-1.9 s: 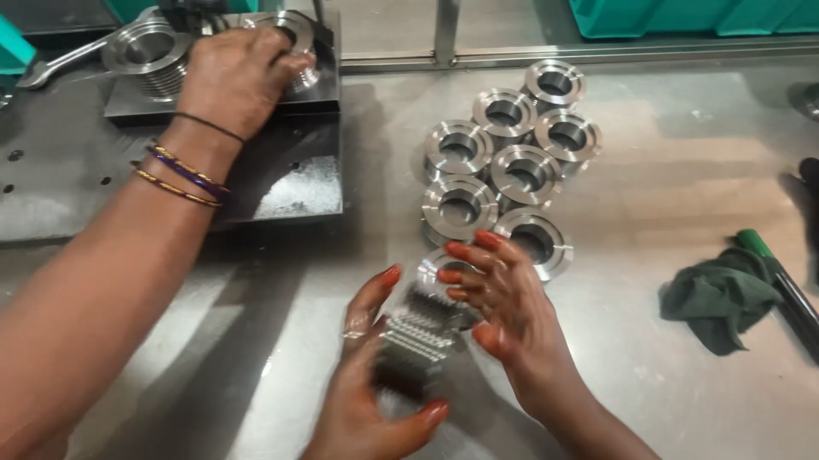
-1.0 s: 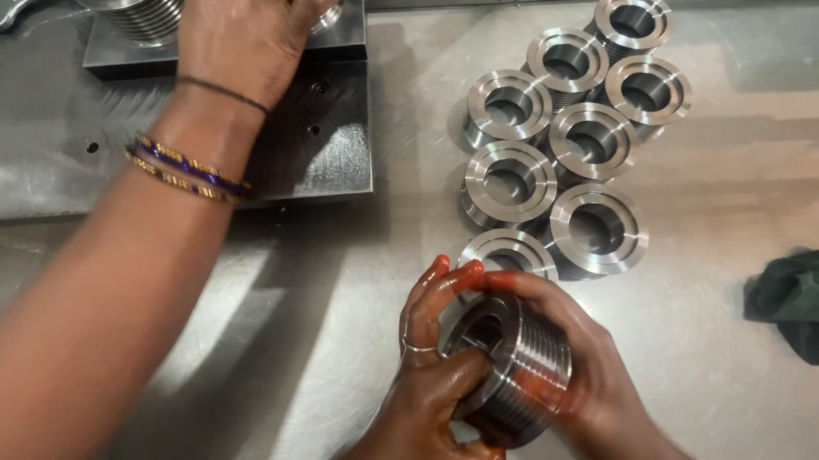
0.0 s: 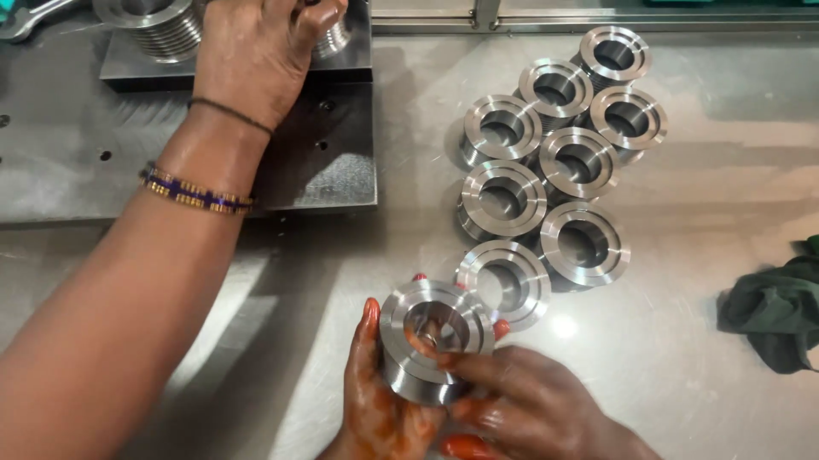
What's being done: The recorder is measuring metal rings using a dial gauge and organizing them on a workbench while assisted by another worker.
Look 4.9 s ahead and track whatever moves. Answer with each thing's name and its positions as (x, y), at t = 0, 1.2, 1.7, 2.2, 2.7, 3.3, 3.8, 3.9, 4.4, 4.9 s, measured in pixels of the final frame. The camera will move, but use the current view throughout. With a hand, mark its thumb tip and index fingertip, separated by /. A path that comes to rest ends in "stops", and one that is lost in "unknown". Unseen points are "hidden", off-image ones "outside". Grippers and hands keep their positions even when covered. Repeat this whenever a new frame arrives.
grooved steel ring: (436, 339) (707, 223) (625, 89) (608, 123) (605, 102) outside outside stops
grooved steel ring: (614, 56) (614, 56) (614, 56) (586, 20) outside outside outside outside outside hidden
grooved steel ring: (555, 91) (555, 91) (555, 91) (549, 80) (559, 49) outside outside stops
grooved steel ring: (627, 120) (627, 120) (627, 120) (645, 60) (668, 29) outside outside stops
grooved steel ring: (577, 164) (577, 164) (577, 164) (577, 164) (577, 164) (577, 164) (577, 164) (577, 164) (540, 158) (525, 178)
grooved steel ring: (503, 201) (503, 201) (503, 201) (503, 201) (503, 201) (503, 201) (503, 201) (503, 201) (467, 196) (529, 237)
grooved steel ring: (584, 245) (584, 245) (584, 245) (584, 245) (584, 245) (584, 245) (584, 245) (584, 245) (572, 238) (599, 236)
grooved steel ring: (503, 284) (503, 284) (503, 284) (503, 284) (503, 284) (503, 284) (503, 284) (503, 284) (480, 271) (488, 276)
right hand: (449, 424)/(452, 411) (648, 254)/(673, 237) (629, 96)/(636, 29) (590, 114)/(554, 93) (599, 94)/(569, 64) outside unknown

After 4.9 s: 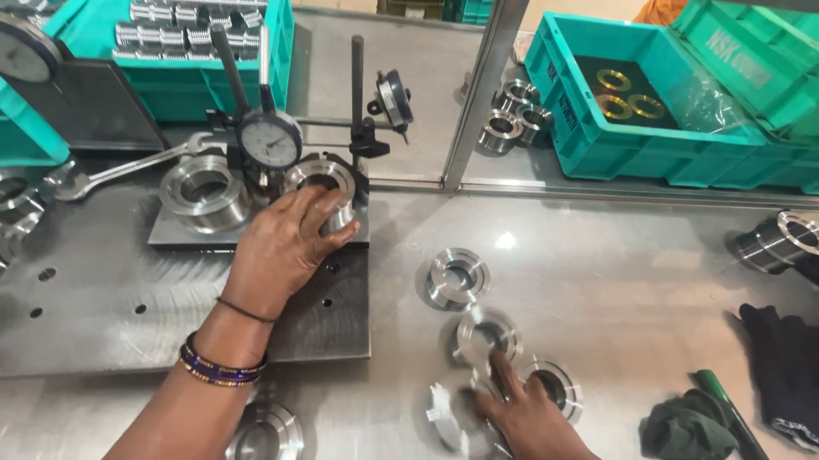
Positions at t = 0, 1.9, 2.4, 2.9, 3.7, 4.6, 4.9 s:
grooved steel ring: (457, 277) (457, 277) (479, 255) (528, 162) (542, 180) stops
grooved steel ring: (550, 391) (515, 121) (533, 138) stops
grooved steel ring: (458, 422) (497, 158) stops
dark green cloth: (686, 429) hidden hidden hidden (541, 437) (471, 433) (478, 432)
right hand: (510, 425)/(475, 392) (500, 134)/(508, 114) (477, 282)/(483, 266) (528, 180)/(536, 160) (530, 439)/(551, 375) (451, 453)/(469, 390) (452, 449)/(469, 394)

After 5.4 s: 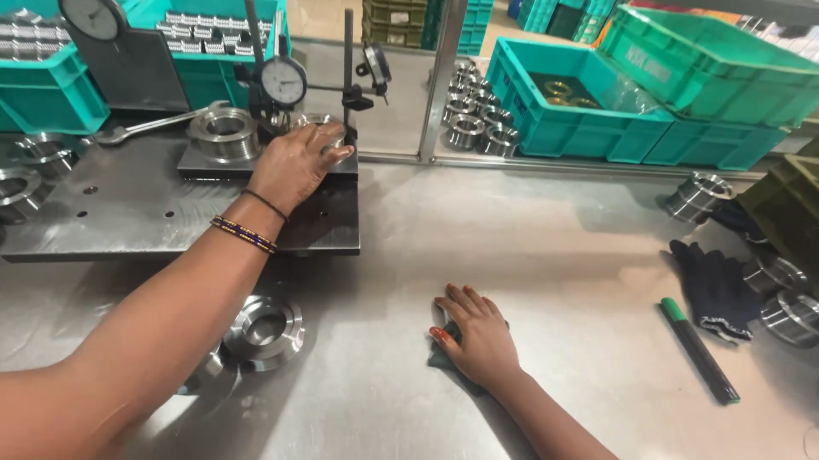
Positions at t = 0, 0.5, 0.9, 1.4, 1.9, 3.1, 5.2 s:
grooved steel ring: (264, 331) (264, 331) (264, 331) (264, 331) (264, 331) (411, 339) (418, 309)
grooved steel ring: (205, 371) (205, 371) (205, 371) (205, 371) (205, 357) (324, 364) (343, 314)
grooved steel ring: hidden hidden hidden hidden (188, 288) (363, 291) (377, 243)
dark green cloth: (456, 354) (460, 360) (391, 442) (531, 273) (584, 292) (567, 295) (515, 242)
left hand: (331, 150)/(347, 145) (332, 146)/(341, 140) (331, 160)/(341, 157) (129, 320)/(150, 297) (215, 322)/(184, 296) (416, 341)/(384, 299) unknown
right hand: (432, 331)/(440, 300) (435, 341)/(441, 310) outside/(333, 408) (506, 253)/(532, 228) (559, 273)/(579, 251) (556, 273)/(566, 267) (432, 326)/(445, 292)

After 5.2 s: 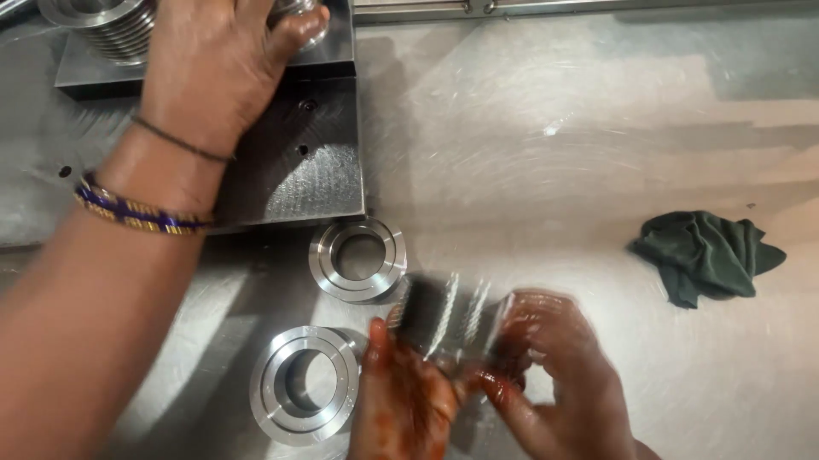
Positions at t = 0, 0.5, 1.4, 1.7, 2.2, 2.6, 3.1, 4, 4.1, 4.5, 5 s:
grooved steel ring: (454, 322) (461, 343) (544, 195) stops
grooved steel ring: (306, 383) (306, 383) (306, 383) (306, 383) (306, 383) (306, 383) (306, 383) (307, 383) (308, 382) (450, 407) (484, 410)
grooved steel ring: (358, 259) (358, 259) (462, 347) (490, 366) (491, 373) (486, 372) (427, 345) (514, 281) (513, 279) (510, 286) (510, 286)
right hand: (477, 375)/(504, 300) (474, 403)/(474, 376) (508, 324)/(515, 277) (464, 409)/(482, 297) (467, 408)/(484, 308) (519, 337)/(480, 304) (448, 421)/(462, 390) (510, 350)/(498, 303) (496, 351)/(492, 303) (455, 444)/(505, 279) (487, 373)/(456, 300)

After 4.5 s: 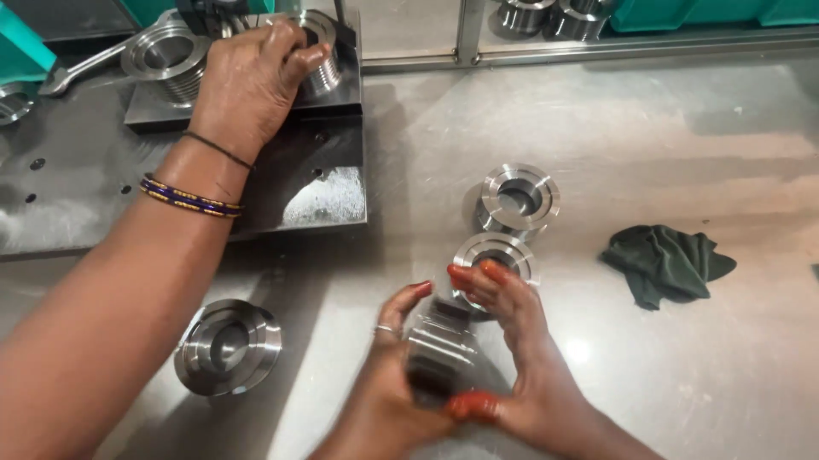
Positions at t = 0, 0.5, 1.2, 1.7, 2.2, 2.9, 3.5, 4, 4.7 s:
grooved steel ring: (442, 351) (470, 360) (468, 344) (431, 333) (442, 334) (568, 255) (578, 258) stops
grooved steel ring: (229, 348) (229, 348) (229, 348) (229, 348) (229, 348) (297, 338) (403, 368) (489, 403) (437, 368)
grooved steel ring: hidden hidden hidden (148, 348) (148, 348) (231, 298) (297, 308) stops
left hand: (469, 417)/(457, 352) (498, 419)/(491, 386) (498, 405)/(486, 334) (380, 313)/(433, 297) (386, 310)/(431, 293) (280, 321)/(226, 282) (334, 87)/(339, 69) (320, 82)/(350, 78) (374, 329)/(418, 313)
right hand: (449, 396)/(485, 262) (475, 341)/(449, 294) (503, 311)/(466, 300) (484, 405)/(490, 350) (449, 395)/(448, 351) (531, 283)/(538, 243) (464, 391)/(470, 303) (516, 348)/(472, 338) (475, 393)/(500, 338)

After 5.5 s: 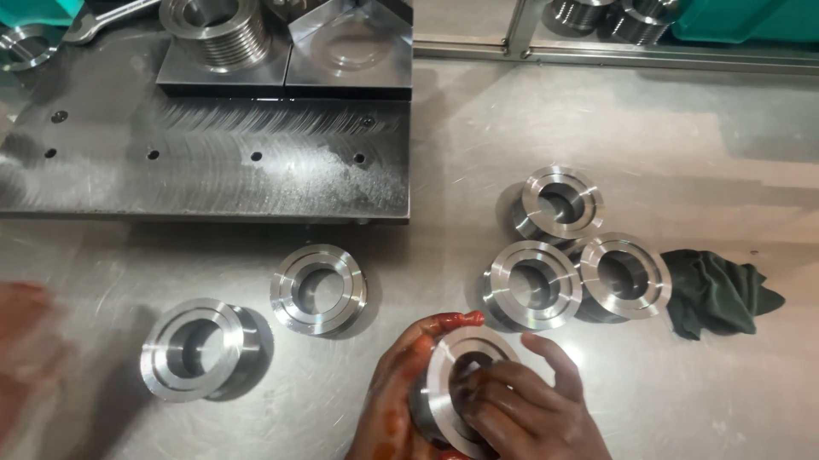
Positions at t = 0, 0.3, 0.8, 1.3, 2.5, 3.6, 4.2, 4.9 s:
grooved steel ring: (471, 390) (515, 363) (560, 287) stops
grooved steel ring: (317, 290) (322, 284) (441, 350) (510, 401) (444, 380) (474, 275) stops
grooved steel ring: (197, 350) (197, 350) (197, 350) (197, 350) (197, 350) (216, 353) (577, 393) (549, 396)
left hand: (430, 345)/(461, 325) (387, 324)/(348, 283) (477, 399)/(460, 342) (515, 415)/(510, 352) (398, 332)/(456, 327) (259, 371)/(205, 351) (540, 434)/(526, 380) outside/(541, 402)
right hand: (466, 417)/(474, 406) (478, 410)/(499, 375) (520, 358)/(549, 289) (543, 359)/(479, 332) (478, 424)/(519, 373) (513, 354)/(511, 340) (498, 445)/(545, 332) (575, 360)/(506, 328)

